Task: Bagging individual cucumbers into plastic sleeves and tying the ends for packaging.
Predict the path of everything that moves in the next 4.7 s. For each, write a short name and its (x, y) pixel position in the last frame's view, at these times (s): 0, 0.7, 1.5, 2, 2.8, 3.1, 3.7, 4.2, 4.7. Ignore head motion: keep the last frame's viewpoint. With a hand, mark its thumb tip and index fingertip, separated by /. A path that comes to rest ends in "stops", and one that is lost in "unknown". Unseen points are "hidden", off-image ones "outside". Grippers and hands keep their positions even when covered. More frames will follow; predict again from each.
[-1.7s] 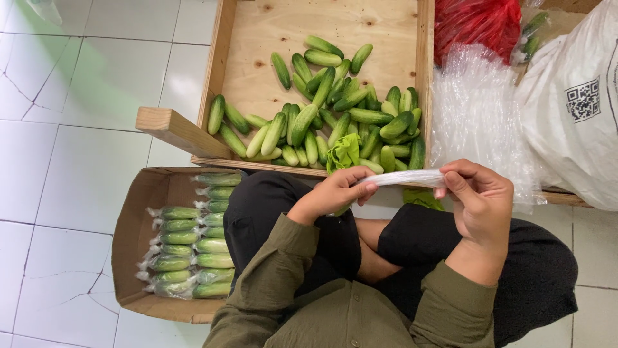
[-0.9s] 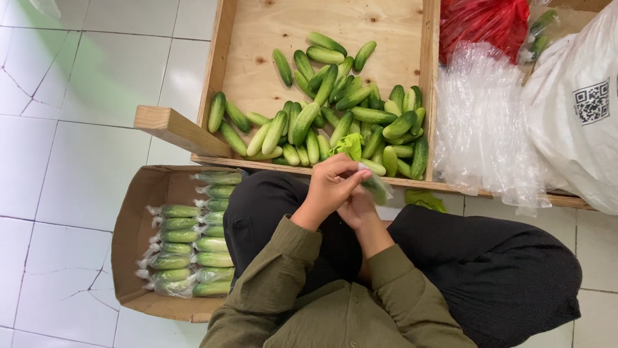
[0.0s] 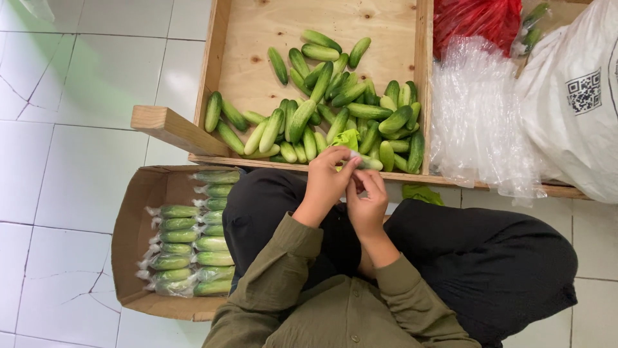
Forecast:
cucumber in clear plastic sleeve: (355, 174) (364, 186) (371, 195) (368, 196) (352, 194) (352, 199) (357, 207) (366, 210) (371, 209)
left hand: (359, 159)/(354, 157) (369, 170)/(367, 165) (376, 179)/(373, 175) (371, 181)/(367, 177) (361, 165)/(363, 159) (364, 171)/(371, 171) (375, 179)/(379, 176) (383, 185)/(388, 168) (390, 191)/(395, 174)
right hand: (351, 175)/(349, 172) (375, 167)/(373, 168) (375, 171)/(370, 159) (371, 176)/(368, 165) (372, 171)/(372, 163) (369, 173)/(369, 162) (381, 171)/(380, 174) (408, 167)/(404, 176) (427, 167)/(422, 174)

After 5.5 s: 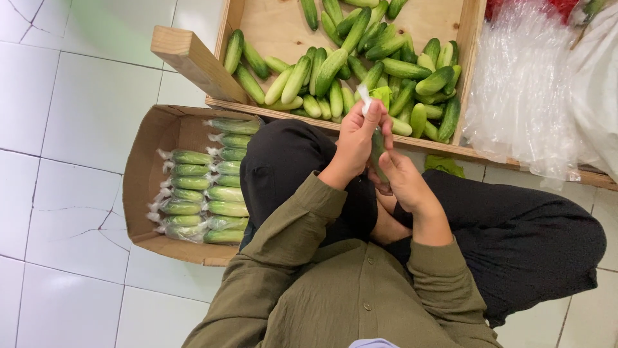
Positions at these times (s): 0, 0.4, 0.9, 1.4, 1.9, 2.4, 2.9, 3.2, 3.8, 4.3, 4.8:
cucumber in clear plastic sleeve: (378, 145) (369, 140) (369, 140) (307, 113) (198, 124) (209, 139) (209, 142) (207, 148) (196, 140) (202, 143) (202, 143)
left hand: (376, 103)/(386, 111) (364, 99)/(371, 111) (363, 100)/(369, 115) (243, 101)/(265, 91) (200, 162)/(190, 158) (204, 161)/(186, 158) (201, 161)/(188, 154) (201, 161)/(185, 154) (203, 159)/(188, 153) (209, 157)/(194, 152) (222, 151)/(212, 138)
right hand: (381, 152)/(372, 168) (375, 147)/(367, 166) (375, 150)/(363, 164) (310, 138)/(307, 111) (191, 133)/(190, 117) (207, 144)/(205, 133) (210, 153)/(199, 130) (205, 158)/(195, 146) (199, 157)/(189, 138) (189, 129)/(178, 115) (360, 127)/(366, 93)

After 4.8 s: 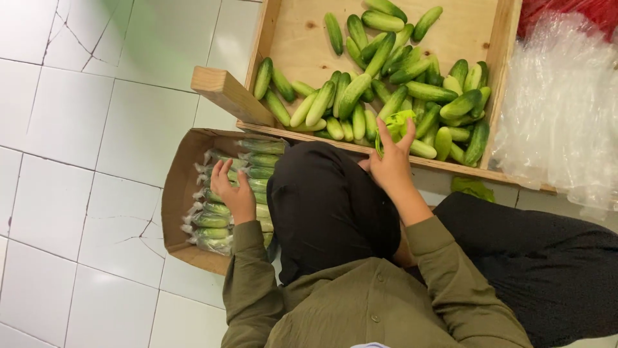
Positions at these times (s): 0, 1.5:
bright green lettuce leaf: (396, 128) (448, 160)
left hand: (242, 173)/(233, 162) (378, 125)/(361, 108)
right hand: (373, 153)/(379, 120) (484, 142)/(484, 148)

